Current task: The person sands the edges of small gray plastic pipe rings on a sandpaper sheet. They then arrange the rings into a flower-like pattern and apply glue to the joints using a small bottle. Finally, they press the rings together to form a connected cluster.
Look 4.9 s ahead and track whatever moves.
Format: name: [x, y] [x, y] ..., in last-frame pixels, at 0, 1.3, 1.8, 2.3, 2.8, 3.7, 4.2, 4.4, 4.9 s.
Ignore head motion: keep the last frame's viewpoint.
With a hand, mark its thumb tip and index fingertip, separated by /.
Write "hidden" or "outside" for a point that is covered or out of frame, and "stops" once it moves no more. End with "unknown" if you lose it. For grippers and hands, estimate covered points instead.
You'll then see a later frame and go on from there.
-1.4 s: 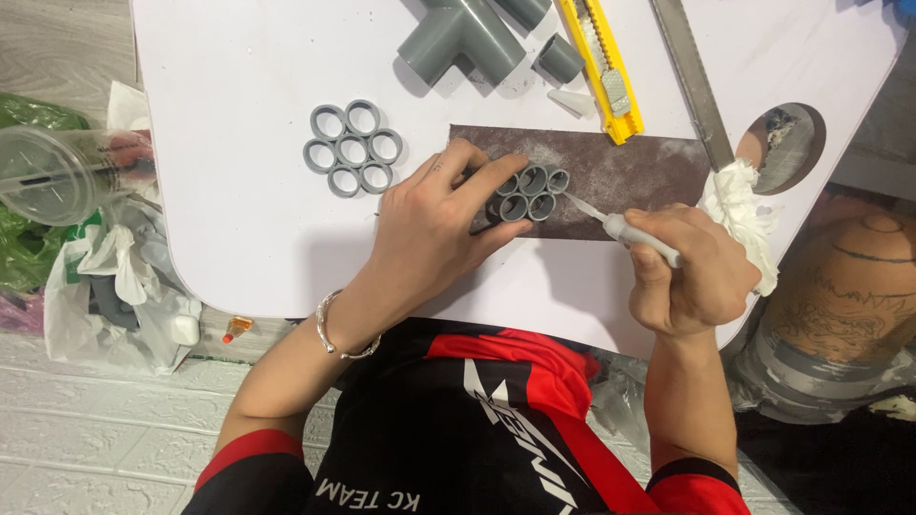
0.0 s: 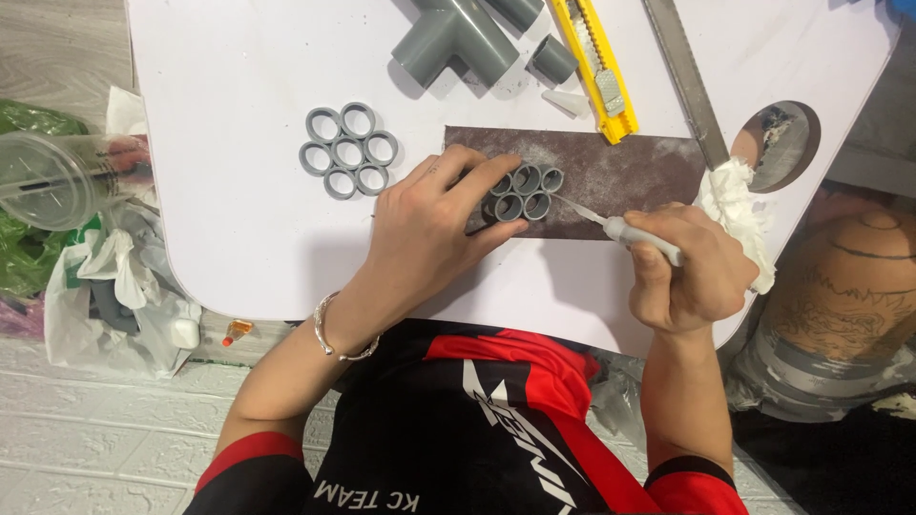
cluster of five gray pipe rings: [524, 192] [524, 191] [522, 194] [524, 203] [531, 202] [533, 201] [546, 228] [552, 238] [583, 260]
small white glue bottle: [635, 237] [670, 240] [875, 140] outside outside outside stops
left hand: [525, 222]/[510, 163] [527, 219]/[511, 162] [526, 226]/[513, 163] [524, 241]/[516, 172] [535, 239]/[524, 168] [537, 235]/[527, 167] [541, 258]/[528, 185] [546, 267]/[530, 199] [556, 274]/[565, 247]
right hand: [648, 242]/[638, 219] [686, 242]/[668, 218] [879, 146]/[860, 108] outside outside outside [696, 181]/[706, 165] [615, 248]/[635, 208] [573, 274]/[567, 246]

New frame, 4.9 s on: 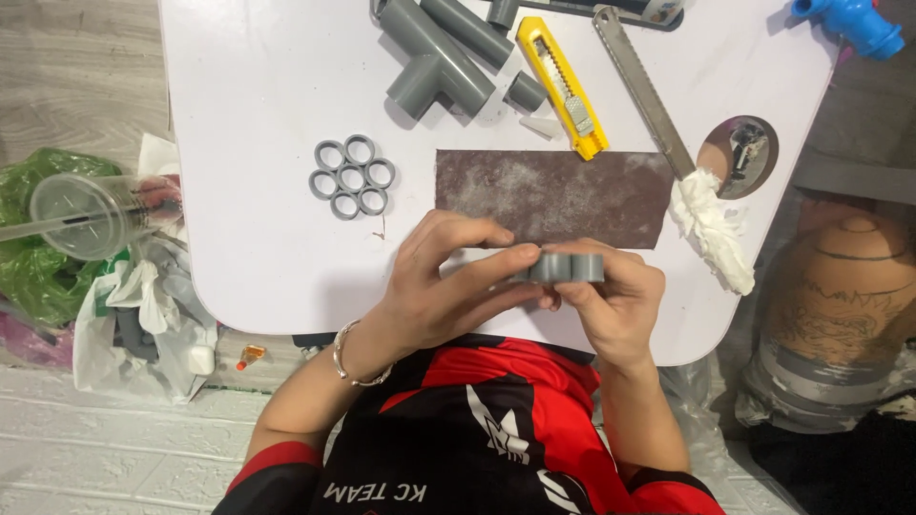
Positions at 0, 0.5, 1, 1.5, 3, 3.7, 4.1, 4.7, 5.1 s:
cluster of five gray pipe rings: [558, 266] [556, 302] [560, 299] [546, 266] [558, 250] [582, 275] [623, 262] [543, 217] [535, 212]
left hand: [534, 279]/[536, 252] [514, 314]/[526, 304] [515, 319]/[522, 299] [506, 294]/[501, 247] [526, 286]/[528, 277] [508, 302]/[515, 288] [495, 273]/[506, 253] [494, 253]/[490, 214] [486, 247]/[480, 209]
right hand: [553, 281]/[547, 256] [569, 302]/[571, 264] [575, 313]/[563, 264] [571, 290]/[567, 265] [579, 296]/[571, 206] [612, 307]/[578, 217] [639, 292]/[619, 205] [531, 232]/[538, 181] [524, 232]/[519, 187]

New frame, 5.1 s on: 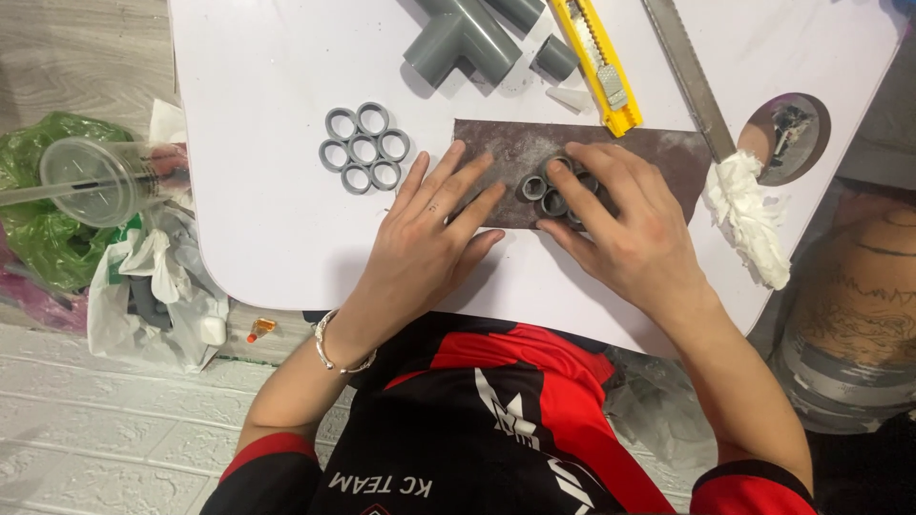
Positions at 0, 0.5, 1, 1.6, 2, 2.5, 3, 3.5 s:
cluster of five gray pipe rings: [561, 193] [562, 188] [573, 191] [434, 183] [381, 173] [384, 172] [387, 176] [379, 195]
flower of seven gray pipe rings: [364, 149] [364, 149] [364, 149] [364, 149] [374, 140] [381, 140] [308, 115] [310, 117]
left hand: [506, 230]/[502, 189] [499, 223]/[496, 181] [497, 225]/[494, 182] [374, 188]/[311, 112] [343, 185]/[315, 149] [376, 193]/[359, 139] [315, 172]/[278, 130] [354, 212]/[339, 172]
right hand: [548, 215]/[546, 165] [550, 205]/[552, 155] [551, 208]/[567, 153] [436, 212]/[415, 143] [387, 186]/[346, 119] [412, 194]/[371, 131] [396, 193]/[361, 123] [382, 213]/[370, 148]

